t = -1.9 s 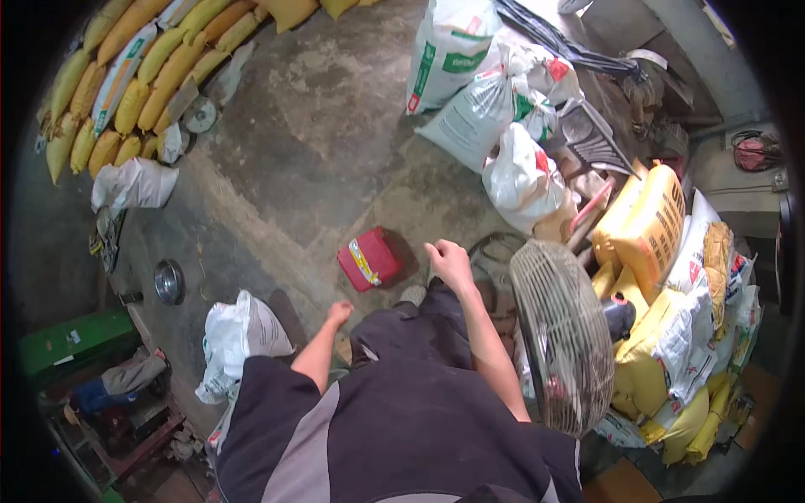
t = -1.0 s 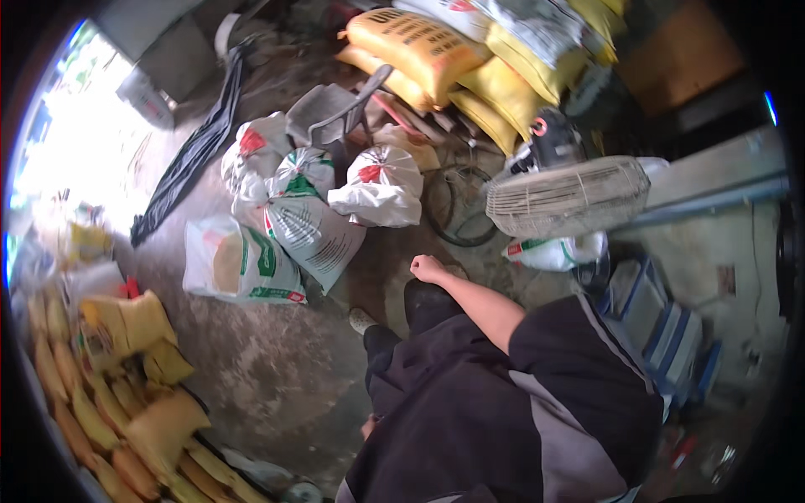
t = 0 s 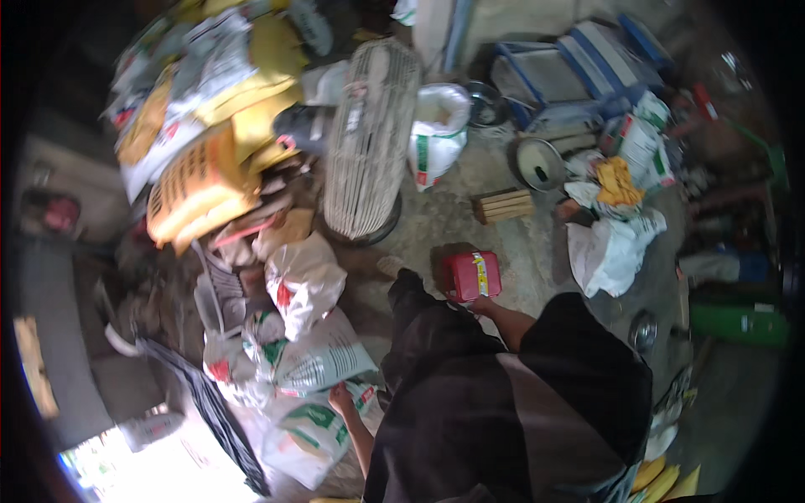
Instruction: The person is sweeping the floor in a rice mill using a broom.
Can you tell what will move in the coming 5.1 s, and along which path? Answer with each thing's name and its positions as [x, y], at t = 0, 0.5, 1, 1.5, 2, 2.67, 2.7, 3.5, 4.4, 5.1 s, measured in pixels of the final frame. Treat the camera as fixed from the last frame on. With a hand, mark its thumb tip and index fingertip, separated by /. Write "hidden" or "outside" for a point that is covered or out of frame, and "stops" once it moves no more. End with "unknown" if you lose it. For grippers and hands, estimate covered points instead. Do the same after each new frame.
left hand: [340, 381]/[342, 384] [349, 345]/[347, 347] [320, 299]/[317, 299] [367, 303]/[365, 302] [464, 358]/[462, 354] [529, 393]/[524, 388] [535, 395]/[531, 389] outside [680, 456]/[679, 454] [683, 356]/[681, 353]
right hand: [465, 306]/[475, 308] [413, 287]/[411, 284] [415, 272]/[418, 267] [436, 382]/[435, 379] [428, 461]/[430, 458] [411, 471]/[409, 467] [414, 470]/[412, 467] outside [672, 456]/[671, 456] [635, 441]/[633, 446]

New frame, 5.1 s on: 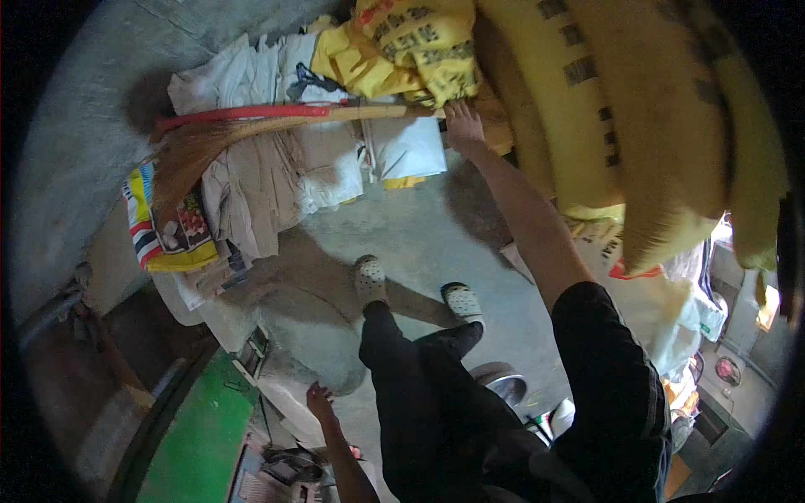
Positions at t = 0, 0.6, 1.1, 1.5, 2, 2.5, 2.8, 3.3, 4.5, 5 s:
straw broom: [283, 122] [279, 236] [537, 334] [392, 380] [461, 364] [509, 368] [615, 361] [575, 385] [670, 317] [626, 311]
left hand: [315, 384]/[316, 382] [331, 372]/[336, 367] [400, 415]/[400, 405] [376, 449]/[375, 437] [375, 454]/[374, 442] [449, 447]/[445, 434] [510, 451]/[503, 441] [598, 409]/[593, 406] [622, 393]/[616, 393] [661, 342]/[655, 342]
right hand: [450, 129]/[450, 109] [450, 352]/[450, 322] [537, 404]/[544, 374] [437, 431]/[430, 402] [472, 427]/[467, 407] [529, 416]/[524, 400] [607, 394]/[607, 383] [604, 422]/[597, 413] [665, 347]/[664, 340] [649, 343]/[647, 345]

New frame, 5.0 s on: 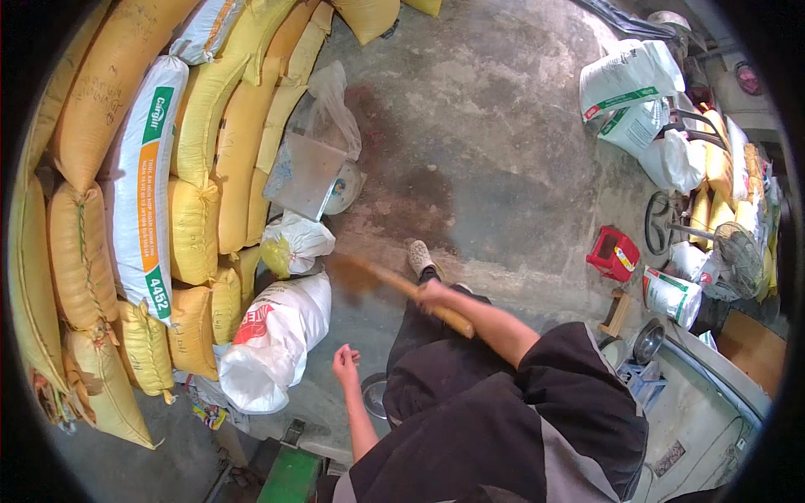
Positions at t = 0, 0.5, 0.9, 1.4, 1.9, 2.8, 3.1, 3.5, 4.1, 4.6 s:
straw broom: [392, 279] [409, 178] [430, 141] [412, 202] [402, 118] [357, 88] [421, 56] [376, 127] [510, 219] [458, 156]
left hand: [346, 349]/[349, 347] [335, 332]/[339, 331] [330, 283]/[333, 285] [341, 260]/[349, 266] [336, 294]/[342, 300] [273, 218]/[279, 223] [254, 212]/[260, 218] [265, 188]/[269, 192] [299, 233]/[303, 237] [297, 237]/[303, 254]
right hand: [415, 303]/[417, 307] [462, 231]/[454, 211] [454, 177]/[452, 170] [439, 213]/[435, 210] [432, 155]/[424, 150] [371, 105]/[370, 103] [416, 83]/[417, 81] [398, 152]/[398, 150] [499, 257]/[501, 253] [457, 175]/[454, 177]

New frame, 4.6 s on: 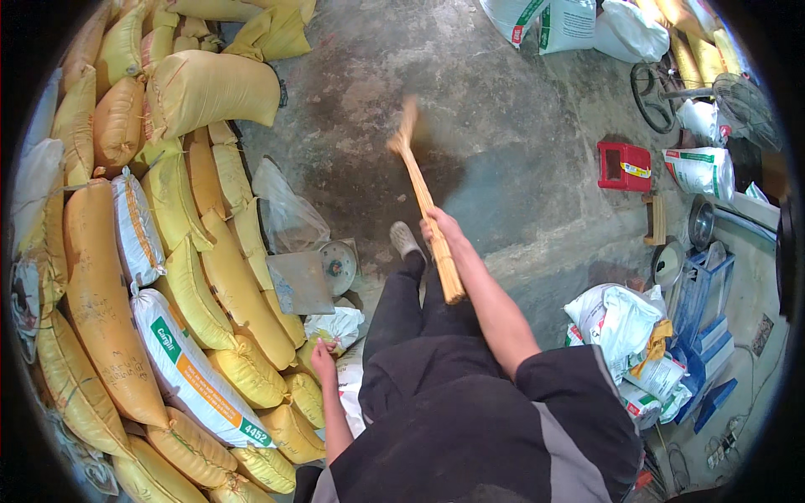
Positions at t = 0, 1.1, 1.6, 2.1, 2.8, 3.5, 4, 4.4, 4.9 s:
straw broom: [420, 189] [452, 267] [480, 162] [599, 273] [572, 212] [555, 129] [605, 256] [578, 104] [634, 141]
left hand: [320, 340]/[333, 348] [358, 361]/[370, 366] [379, 377]/[387, 379] [406, 316]/[406, 316] [368, 241]/[370, 245] [408, 222]/[408, 228] [468, 214]/[468, 201] [465, 192]/[459, 198] [468, 191]/[467, 202]
right hand: [429, 210]/[427, 212] [478, 311]/[474, 293] [496, 196]/[499, 184] [582, 284]/[583, 285] [572, 252]/[571, 250] [559, 169]/[558, 161] [593, 256]/[591, 260] [588, 137]/[584, 136] [624, 146]/[623, 149]

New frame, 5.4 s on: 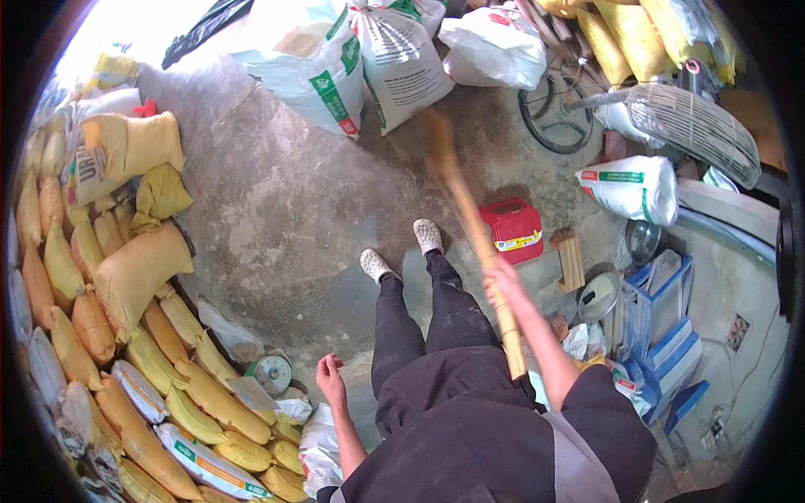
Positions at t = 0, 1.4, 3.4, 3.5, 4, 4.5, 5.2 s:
straw broom: [473, 224] [235, 176] [205, 186] [204, 234] [190, 104] [182, 227] [153, 143]
left hand: [329, 358]/[335, 357] [233, 318]/[243, 318] [214, 335]/[213, 339] [204, 324]/[205, 327] [189, 343]/[194, 342] [168, 312]/[174, 312] [162, 289]/[170, 289]
right hand: [485, 271]/[489, 258] [245, 196]/[247, 195] [225, 181]/[229, 180] [221, 235]/[227, 233] [200, 117]/[204, 108] [191, 231]/[194, 230] [161, 146]/[171, 138]

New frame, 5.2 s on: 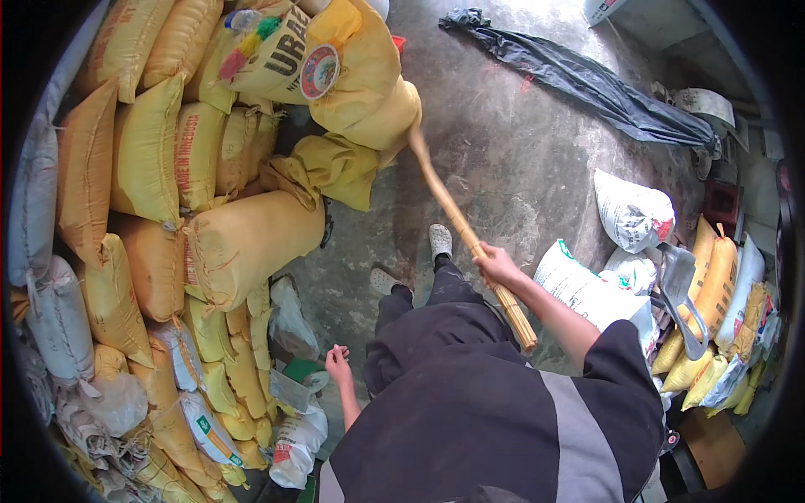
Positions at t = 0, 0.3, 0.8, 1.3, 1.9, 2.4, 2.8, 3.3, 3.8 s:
straw broom: [448, 207] [446, 218] [468, 205] [477, 153] [515, 285] [466, 145] [543, 253] [563, 168] [557, 157]
left hand: [336, 346]/[341, 347] [315, 320]/[322, 324] [317, 267]/[322, 272] [294, 208]/[299, 212] [325, 185]/[327, 192] [318, 154]/[321, 162] [334, 152]/[336, 159] [382, 125]/[381, 133] [435, 107]/[433, 114]
right hand: [475, 259]/[478, 243] [463, 245]/[463, 237] [490, 253]/[489, 237] [485, 179]/[482, 178] [491, 286]/[488, 293] [442, 181]/[446, 179] [523, 254]/[526, 257] [549, 201]/[548, 199] [540, 171]/[542, 175]

